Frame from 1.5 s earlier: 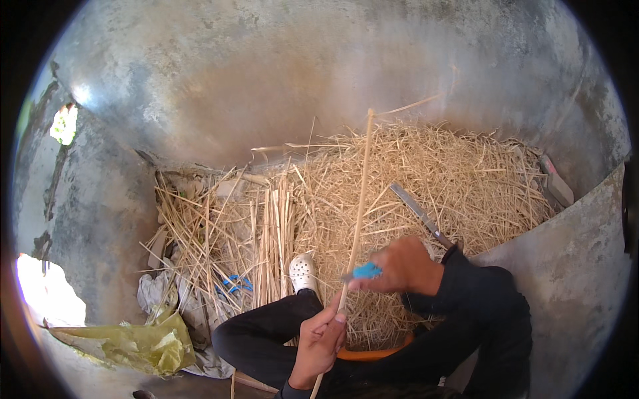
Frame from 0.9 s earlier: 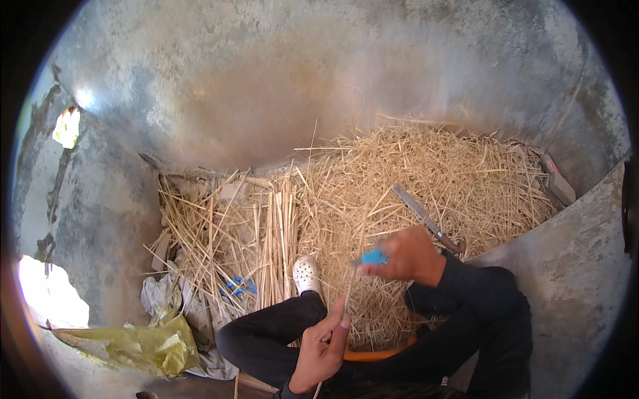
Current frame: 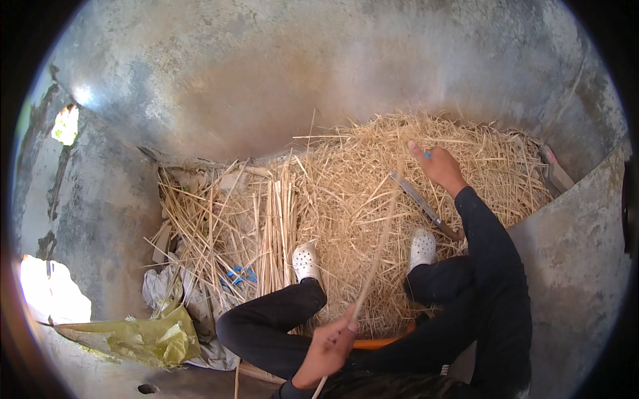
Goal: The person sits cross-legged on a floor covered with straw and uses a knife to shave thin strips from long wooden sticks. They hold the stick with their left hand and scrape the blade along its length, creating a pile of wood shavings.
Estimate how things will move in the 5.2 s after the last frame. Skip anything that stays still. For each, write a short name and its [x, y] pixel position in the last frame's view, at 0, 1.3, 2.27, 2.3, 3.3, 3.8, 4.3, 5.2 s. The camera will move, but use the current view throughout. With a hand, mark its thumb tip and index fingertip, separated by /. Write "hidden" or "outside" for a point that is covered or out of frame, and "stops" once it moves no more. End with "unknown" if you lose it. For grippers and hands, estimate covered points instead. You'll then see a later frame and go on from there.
long pale wooden stick: [377, 259] [361, 241] [345, 229] [344, 228] [360, 241] [391, 249] [361, 228] [369, 234]
blue utility knife: [427, 155] [387, 200] [372, 240] [372, 240] [379, 229] [441, 148] [372, 244] [392, 201]
left hand: [353, 326]/[355, 304] [336, 302]/[354, 278] [330, 279]/[343, 255] [331, 281]/[344, 257] [341, 315]/[354, 292] [355, 319]/[371, 303] [351, 297]/[351, 274] [355, 311]/[353, 286]
right hand: [409, 149]/[433, 171] [367, 231]/[393, 221] [354, 260]/[390, 241] [355, 260]/[391, 240] [366, 234]/[388, 222] [421, 142]/[444, 164] [360, 259]/[388, 241] [372, 225]/[395, 217]

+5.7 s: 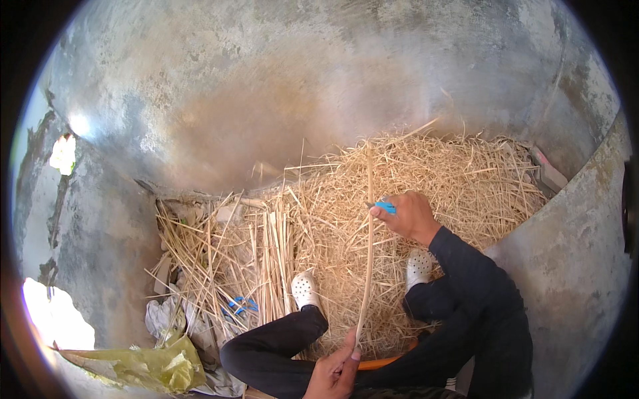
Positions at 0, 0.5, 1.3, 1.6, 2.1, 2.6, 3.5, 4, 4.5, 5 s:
long pale wooden stick: [369, 267] [379, 265] [353, 268] [346, 266] [358, 269] [370, 269] [357, 258] [314, 289] [299, 288] [299, 279]
blue utility knife: [386, 207] [413, 174] [383, 222] [367, 259] [386, 209] [416, 182] [381, 220] [341, 257] [346, 287] [324, 324]
left hand: [357, 355]/[357, 343] [354, 340]/[356, 322] [339, 319]/[347, 293] [334, 322]/[345, 296] [344, 334]/[355, 311] [349, 340]/[359, 319] [340, 333]/[349, 311] [308, 363]/[322, 336] [294, 370]/[307, 343] [288, 359]/[302, 330]
right hand: [372, 212]/[397, 217] [398, 175]/[420, 193] [360, 250]/[386, 242] [352, 282]/[381, 259] [372, 219]/[397, 211] [409, 155]/[423, 189] [362, 238]/[388, 234] [324, 269]/[363, 248] [325, 301]/[358, 276] [310, 323]/[345, 294]

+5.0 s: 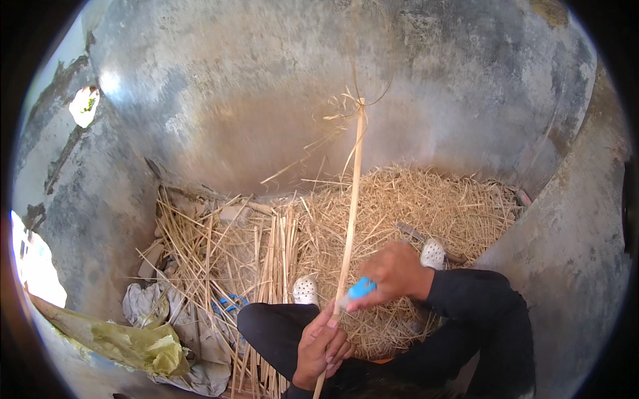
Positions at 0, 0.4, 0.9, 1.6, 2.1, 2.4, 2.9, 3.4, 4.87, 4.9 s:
long pale wooden stick: [349, 244] [379, 242] [402, 244] [381, 233] [390, 238] [406, 232] [404, 243] [376, 244] [407, 259] [417, 260]
blue utility knife: [361, 289] [398, 215] [420, 196] [390, 251] [403, 218] [415, 202] [415, 197] [402, 227] [425, 190] [443, 186]
left hand: [331, 319]/[341, 296] [361, 305]/[368, 287] [385, 311]/[389, 298] [375, 278]/[374, 264] [385, 292]/[377, 273] [397, 300]/[392, 284] [401, 321]/[397, 305] [371, 291]/[367, 274] [396, 319]/[394, 299] [395, 319]/[393, 299]
right hand: [352, 286]/[380, 265] [378, 238]/[401, 230] [410, 197]/[425, 206] [387, 251]/[405, 246] [393, 231]/[403, 230] [401, 213]/[410, 218] [406, 198]/[421, 208] [395, 229]/[411, 237] [419, 187]/[433, 205] [421, 185]/[434, 204]

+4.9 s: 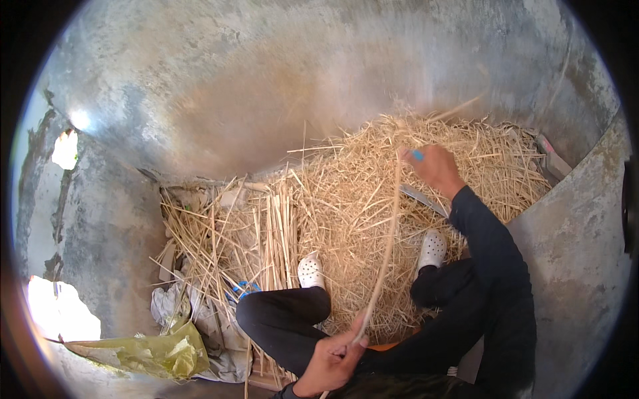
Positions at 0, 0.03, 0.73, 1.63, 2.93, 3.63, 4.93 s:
long pale wooden stick: [386, 259] [400, 259] [355, 244] [359, 228] [392, 246] [361, 238] [394, 263]
blue utility knife: [416, 155] [440, 146] [371, 242] [370, 250] [426, 151] [377, 236] [430, 146]
left hand: [368, 337]/[369, 310] [368, 335]/[369, 309] [339, 301]/[353, 280] [339, 303]/[353, 282] [357, 345]/[370, 319] [347, 326]/[346, 300] [362, 348]/[366, 325]
right hand: [408, 152]/[429, 171] [410, 149]/[431, 170] [359, 247]/[388, 233] [360, 252]/[391, 236] [410, 146]/[428, 164] [363, 247]/[390, 234] [408, 144]/[431, 168]

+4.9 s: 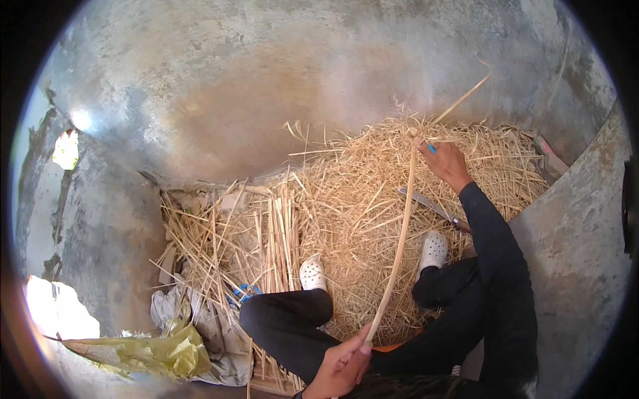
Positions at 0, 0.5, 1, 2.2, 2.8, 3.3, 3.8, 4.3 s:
long pale wooden stick: [398, 261] [349, 259] [363, 243] [390, 260] [357, 248] [359, 244] [366, 245] [383, 248]
blue utility knife: [431, 148] [376, 233] [386, 206] [423, 158] [373, 246] [381, 220] [390, 202] [424, 161]
left hand: [368, 347]/[372, 323] [346, 321]/[342, 292] [353, 321]/[348, 292] [363, 342]/[364, 316] [347, 323]/[349, 296] [348, 327]/[349, 301] [345, 339]/[347, 314] [350, 345]/[353, 321]
right hand: [410, 146]/[432, 169] [359, 256]/[388, 241] [368, 233]/[397, 225] [405, 155]/[429, 176] [362, 251]/[388, 239] [366, 233]/[393, 228] [375, 215]/[401, 211] [403, 165]/[422, 179]

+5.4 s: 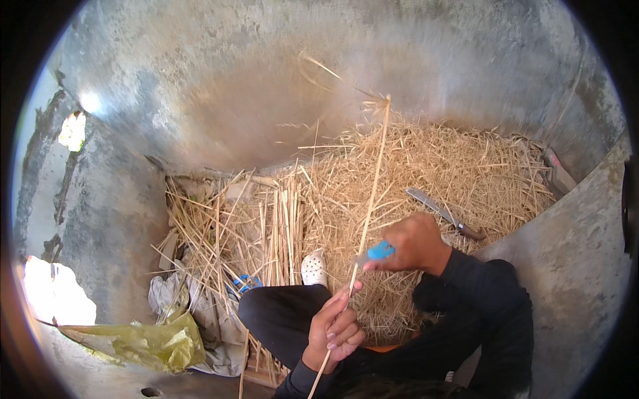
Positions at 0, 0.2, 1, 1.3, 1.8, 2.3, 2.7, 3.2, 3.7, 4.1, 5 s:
long pale wooden stick: [363, 243] [366, 240] [401, 257] [367, 251] [364, 249] [366, 244] [373, 242] [398, 252] [360, 250] [369, 249] [363, 245]
blue utility knife: [379, 251] [391, 225] [449, 151] [428, 177] [377, 260] [390, 222] [403, 194] [442, 158] [387, 222] [395, 202] [377, 250]
left hand: [340, 298]/[358, 282] [344, 299]/[362, 283] [354, 337]/[373, 330] [343, 315]/[360, 304] [345, 304]/[362, 291] [342, 305]/[362, 293] [346, 313]/[366, 302] [363, 325]/[380, 314] [346, 308]/[360, 295] [350, 314]/[361, 299] [342, 317]/[357, 302]
right hand: [365, 273]/[397, 248] [374, 242]/[404, 225] [434, 140]/[451, 164] [431, 152]/[432, 192] [366, 265]/[394, 249] [374, 242]/[401, 232] [388, 209]/[415, 201] [442, 130]/[444, 168] [372, 236]/[395, 230] [374, 226]/[399, 223] [366, 253]/[393, 240]

